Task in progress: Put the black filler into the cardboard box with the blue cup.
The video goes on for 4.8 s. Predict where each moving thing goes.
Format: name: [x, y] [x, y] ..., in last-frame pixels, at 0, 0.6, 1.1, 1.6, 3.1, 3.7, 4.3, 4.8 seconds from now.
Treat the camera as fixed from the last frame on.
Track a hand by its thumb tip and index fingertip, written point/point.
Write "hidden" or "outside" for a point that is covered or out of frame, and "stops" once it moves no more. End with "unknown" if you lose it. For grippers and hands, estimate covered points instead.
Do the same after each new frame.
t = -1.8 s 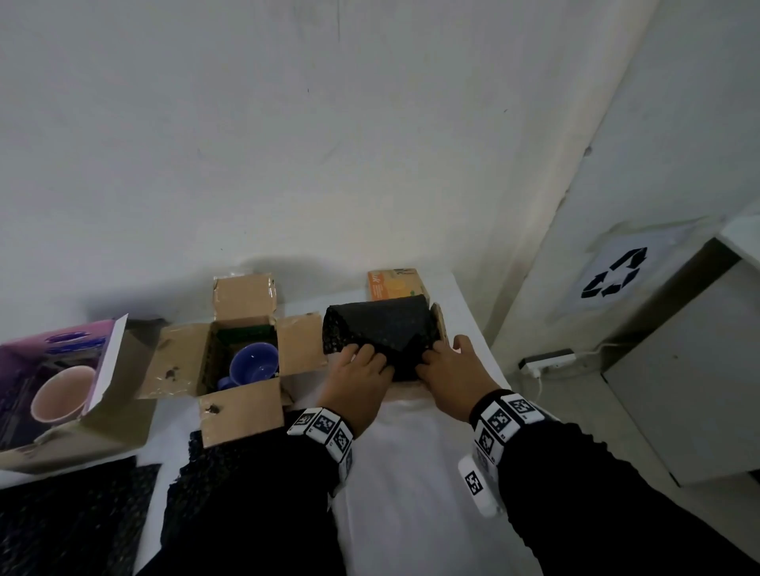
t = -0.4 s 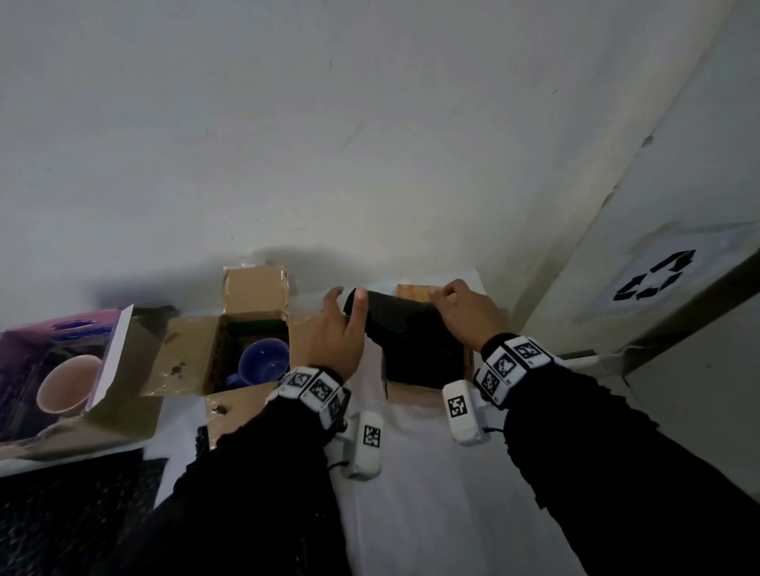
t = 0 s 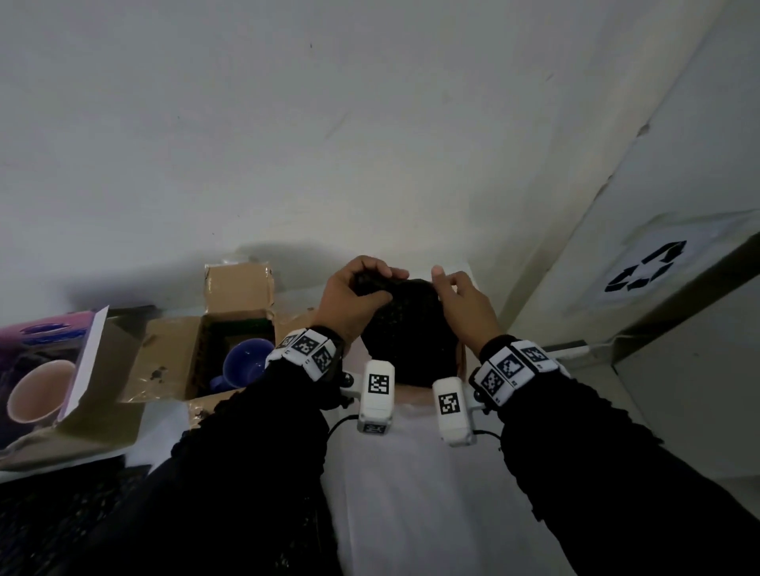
black filler sheet: [410, 329] [418, 331] [417, 344] [414, 348] [414, 354] stops
left hand: [385, 302]/[388, 281] [392, 321]/[399, 279] [401, 350]/[394, 316] [402, 352]/[384, 336] [386, 354]/[381, 350] [383, 345]/[390, 333] [388, 369]/[384, 353] [406, 379]/[388, 355]
right hand: [435, 267]/[434, 287] [444, 317]/[453, 275] [443, 342]/[437, 321] [431, 327]/[434, 323] [437, 367]/[449, 365] [436, 360]/[437, 330] [421, 383]/[417, 380] [435, 383]/[420, 341]

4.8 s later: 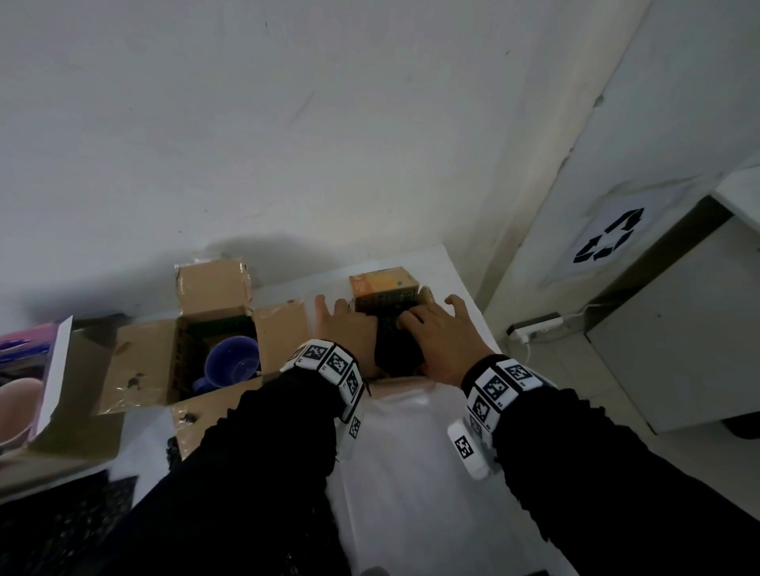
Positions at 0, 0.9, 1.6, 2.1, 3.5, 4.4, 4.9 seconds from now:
left hand: [392, 361]/[373, 340] [394, 321]/[363, 325] [357, 283]/[354, 278] [381, 356]/[389, 340] [407, 387]/[385, 358] [389, 390]/[381, 357] [386, 387]/[371, 340]
right hand: [421, 363]/[403, 324] [407, 353]/[391, 324] [415, 273]/[413, 272] [419, 315]/[432, 327] [436, 386]/[453, 377] [411, 379]/[455, 347] [416, 373]/[455, 337]

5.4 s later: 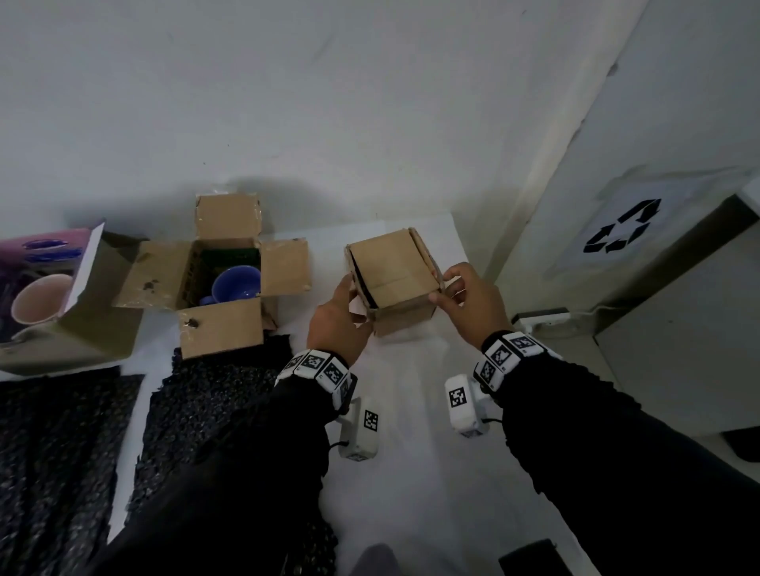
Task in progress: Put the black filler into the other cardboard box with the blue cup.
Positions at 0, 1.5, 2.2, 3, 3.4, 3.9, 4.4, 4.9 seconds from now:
black bubble-wrap filler sheet: [211, 416] [249, 415] [194, 381] [192, 257] [196, 269] [184, 267] [173, 269] [205, 268]
left hand: [373, 321]/[351, 272] [208, 450]/[216, 413] [118, 361]/[119, 353] [169, 279]/[159, 242] [171, 282]/[161, 255] [158, 264]/[161, 240] [141, 260]/[145, 224] [150, 262]/[153, 257]
right hand: [432, 296]/[446, 285] [300, 376]/[317, 352] [257, 330]/[246, 338] [240, 248]/[240, 227] [217, 260]/[240, 257] [147, 271]/[198, 234] [169, 270]/[186, 284] [219, 218]/[209, 218]

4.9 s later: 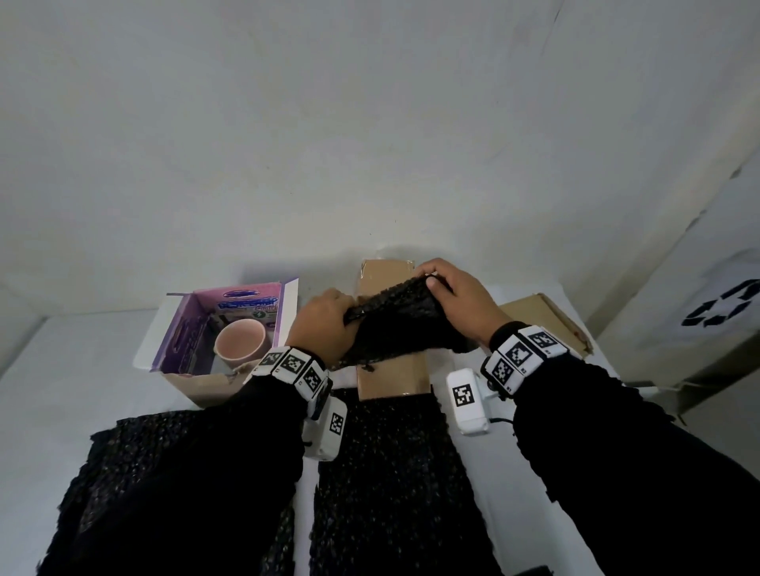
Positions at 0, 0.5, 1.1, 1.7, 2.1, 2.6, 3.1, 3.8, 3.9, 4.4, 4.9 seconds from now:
black bubble-wrap filler sheet: [401, 321] [388, 304] [381, 316] [374, 321] [371, 316] [382, 314] stops
black bubble-wrap filler sheet: [395, 477] [395, 477] [395, 477] [395, 477] [395, 477] [395, 477] [395, 477] [404, 478] [404, 470] [391, 421] [392, 348]
left hand: [357, 313]/[353, 309] [352, 300]/[359, 285] [359, 333]/[360, 313] [365, 348]/[353, 353] [380, 346]/[364, 347] [385, 359]/[354, 368] [374, 395]/[371, 391] [385, 457]/[391, 402] [389, 440]/[378, 413] [360, 391]/[382, 360] [367, 333]/[355, 332]
right hand: [428, 280]/[417, 280] [413, 304]/[409, 291] [403, 303]/[390, 295] [389, 319]/[378, 308] [383, 336]/[378, 322] [407, 324]/[404, 324] [414, 392]/[424, 393] [418, 430]/[412, 421] [414, 416]/[412, 403] [402, 402]/[386, 380] [417, 344]/[414, 346]

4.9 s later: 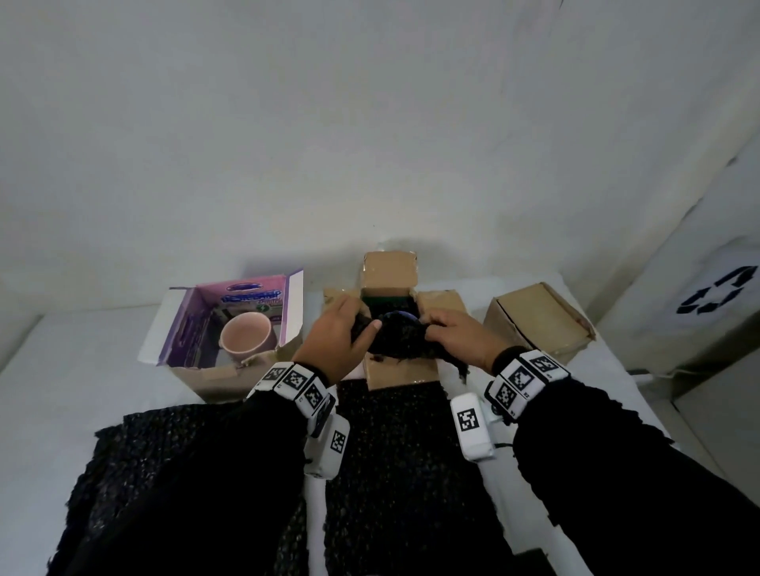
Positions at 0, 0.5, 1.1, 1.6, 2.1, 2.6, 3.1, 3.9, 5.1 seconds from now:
black bubble-wrap filler sheet: [406, 469] [406, 469] [406, 469] [406, 469] [406, 469] [406, 469] [406, 469] [406, 496] [402, 408]
left hand: [376, 322]/[365, 321] [378, 344]/[387, 341] [386, 343]/[384, 342] [388, 340]/[385, 342] [381, 353]/[390, 329] [379, 350]/[386, 345] [383, 360]/[388, 339] [390, 477]/[386, 390] [360, 375]/[366, 360]
right hand: [426, 332]/[423, 334] [415, 339]/[410, 339] [412, 336]/[417, 351] [405, 331]/[408, 330] [402, 351]/[399, 336] [407, 355]/[412, 347] [419, 367]/[417, 346] [432, 451]/[410, 451] [438, 372]/[435, 376]

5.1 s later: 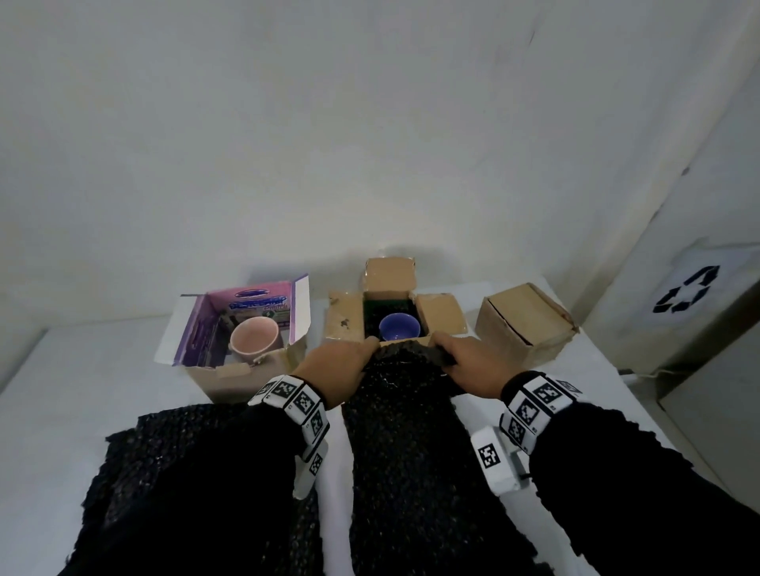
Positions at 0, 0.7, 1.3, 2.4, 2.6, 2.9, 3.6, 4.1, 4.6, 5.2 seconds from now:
black bubble-wrap filler sheet: [406, 398] [401, 296] [395, 332] [392, 340] [396, 338] [401, 337] [399, 336] [384, 304] [411, 331] [406, 339]
left hand: [367, 367]/[372, 353] [373, 306]/[377, 290] [372, 330]/[385, 319] [375, 335]/[386, 337] [382, 342]/[388, 344] [387, 332]/[386, 334] [383, 329]/[377, 334] [376, 327]/[379, 328] [405, 345]/[407, 327] [391, 350]/[392, 337]
right hand: [439, 362]/[436, 363] [427, 295]/[427, 287] [418, 326]/[403, 327] [407, 333]/[411, 326] [411, 317]/[410, 317] [411, 318]/[410, 321] [417, 312]/[417, 310] [415, 319]/[412, 313] [413, 318]/[407, 320] [411, 332]/[411, 329]

